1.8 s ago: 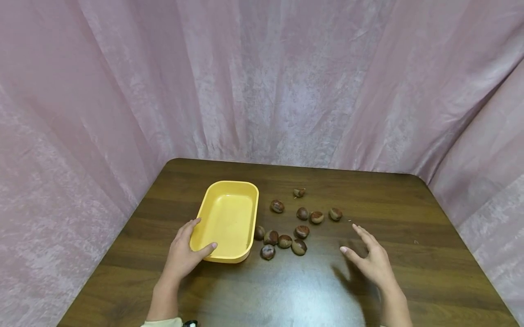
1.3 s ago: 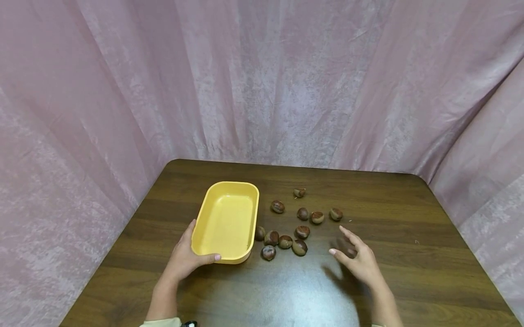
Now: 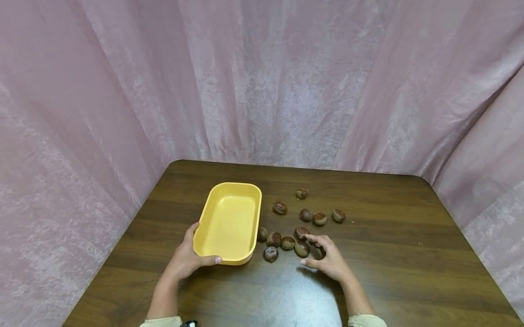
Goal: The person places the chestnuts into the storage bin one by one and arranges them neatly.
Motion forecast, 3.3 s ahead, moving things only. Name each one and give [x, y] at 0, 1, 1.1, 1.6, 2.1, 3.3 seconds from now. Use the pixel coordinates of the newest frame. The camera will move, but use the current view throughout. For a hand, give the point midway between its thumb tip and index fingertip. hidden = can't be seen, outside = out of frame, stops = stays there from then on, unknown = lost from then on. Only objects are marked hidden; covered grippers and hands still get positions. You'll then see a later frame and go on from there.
brown chestnut: [302, 249] [302, 250] [303, 250] [300, 235] [285, 224] [251, 201]
right hand: [300, 247] [301, 248] [302, 248] [296, 236] [282, 225] [247, 202]

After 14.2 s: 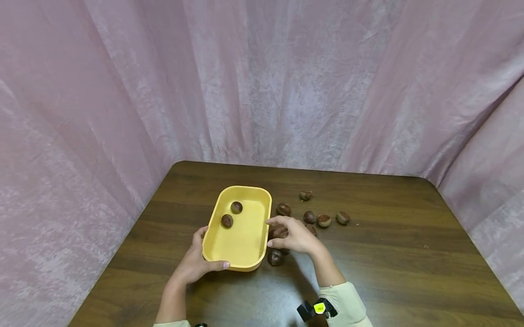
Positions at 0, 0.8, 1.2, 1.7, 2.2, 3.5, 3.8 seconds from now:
brown chestnut: [284, 246] [284, 246] [284, 246] [284, 246] [283, 245] [273, 232] [265, 226]
right hand: [264, 232] [286, 236] [292, 238] [285, 239] [281, 245] [270, 233] [264, 227]

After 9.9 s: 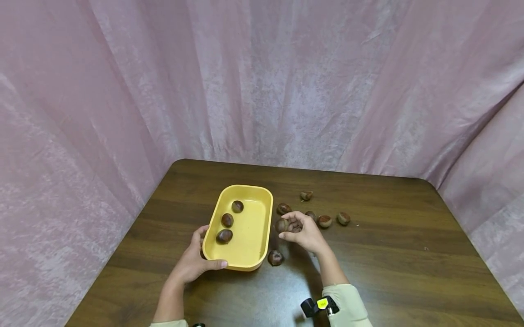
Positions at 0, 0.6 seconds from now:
brown chestnut: [282, 225] [268, 217]
right hand: [279, 226] [266, 219]

